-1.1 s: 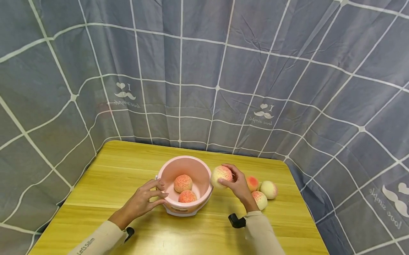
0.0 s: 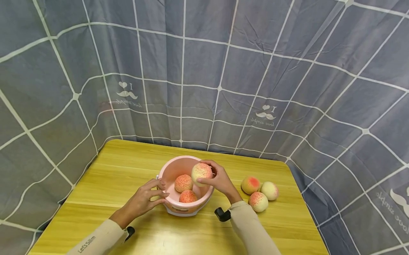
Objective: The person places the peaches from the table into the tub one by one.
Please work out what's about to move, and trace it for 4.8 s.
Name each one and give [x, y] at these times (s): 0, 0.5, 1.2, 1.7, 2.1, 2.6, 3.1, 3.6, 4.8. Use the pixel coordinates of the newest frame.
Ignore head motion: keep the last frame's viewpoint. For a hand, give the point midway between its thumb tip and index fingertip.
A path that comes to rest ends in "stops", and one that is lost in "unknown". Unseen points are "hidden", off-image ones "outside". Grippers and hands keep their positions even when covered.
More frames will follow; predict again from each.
red-speckled cream peach: [202, 174] [192, 173] [182, 173] [175, 187] stops
right hand: [196, 171] [185, 172] [174, 172] [175, 169] [182, 167] [193, 167] [204, 166] [213, 167] [235, 177]

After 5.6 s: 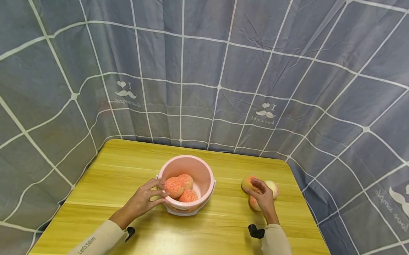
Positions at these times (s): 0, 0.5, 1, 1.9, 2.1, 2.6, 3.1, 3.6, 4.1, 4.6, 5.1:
red-speckled cream peach: [256, 202] [256, 202] [256, 202] [257, 201] [256, 201] [253, 201] [250, 201] [246, 200] [241, 197] [235, 192] [232, 187]
right hand: [248, 184] [254, 188] [256, 194] [255, 198] [254, 198] [250, 198] [248, 198] [243, 197] [238, 193] [232, 189] [229, 184]

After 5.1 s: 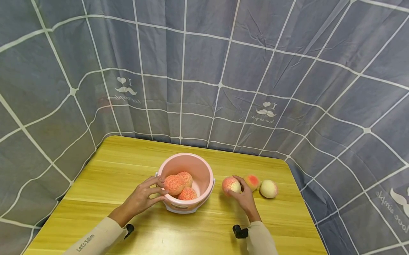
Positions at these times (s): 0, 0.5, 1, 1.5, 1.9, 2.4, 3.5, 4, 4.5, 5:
red-speckled cream peach: [231, 186] [229, 180] [227, 173] [224, 168] [218, 165] [212, 165] [202, 169] [195, 180] stops
right hand: [228, 183] [226, 177] [224, 170] [221, 165] [215, 163] [207, 163] [196, 167] [197, 167] [201, 168] [207, 167]

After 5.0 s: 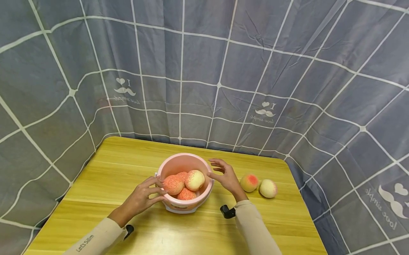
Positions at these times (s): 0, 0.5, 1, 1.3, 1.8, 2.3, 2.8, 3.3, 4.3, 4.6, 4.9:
right hand: [206, 167] [217, 168] [227, 169] [232, 170] [237, 170] [240, 169] [244, 172] [245, 175] [248, 179] stops

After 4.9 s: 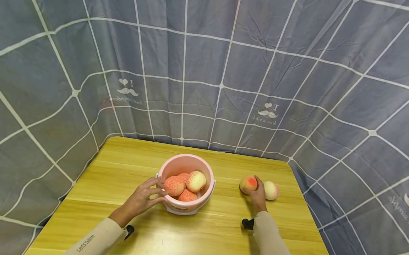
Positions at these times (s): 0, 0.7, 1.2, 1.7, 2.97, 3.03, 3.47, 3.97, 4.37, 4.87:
yellow peach with a red patch: [249, 185] [247, 186] [247, 186] [245, 188] [235, 192] [235, 192] [233, 191] [231, 189] [232, 184] [230, 179]
right hand: [248, 182] [246, 183] [245, 185] [243, 186] [234, 190] [233, 190] [231, 188] [230, 187] [230, 183] [229, 178]

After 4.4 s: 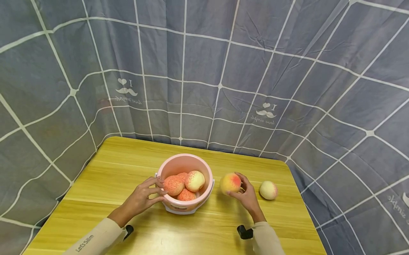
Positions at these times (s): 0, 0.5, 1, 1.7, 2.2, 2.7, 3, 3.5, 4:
yellow peach with a red patch: [231, 183] [229, 178] [221, 174] [203, 176] [194, 179] [187, 189] stops
right hand: [229, 182] [228, 178] [219, 173] [201, 174] [191, 179] [189, 180] [189, 181] [191, 180] [198, 179]

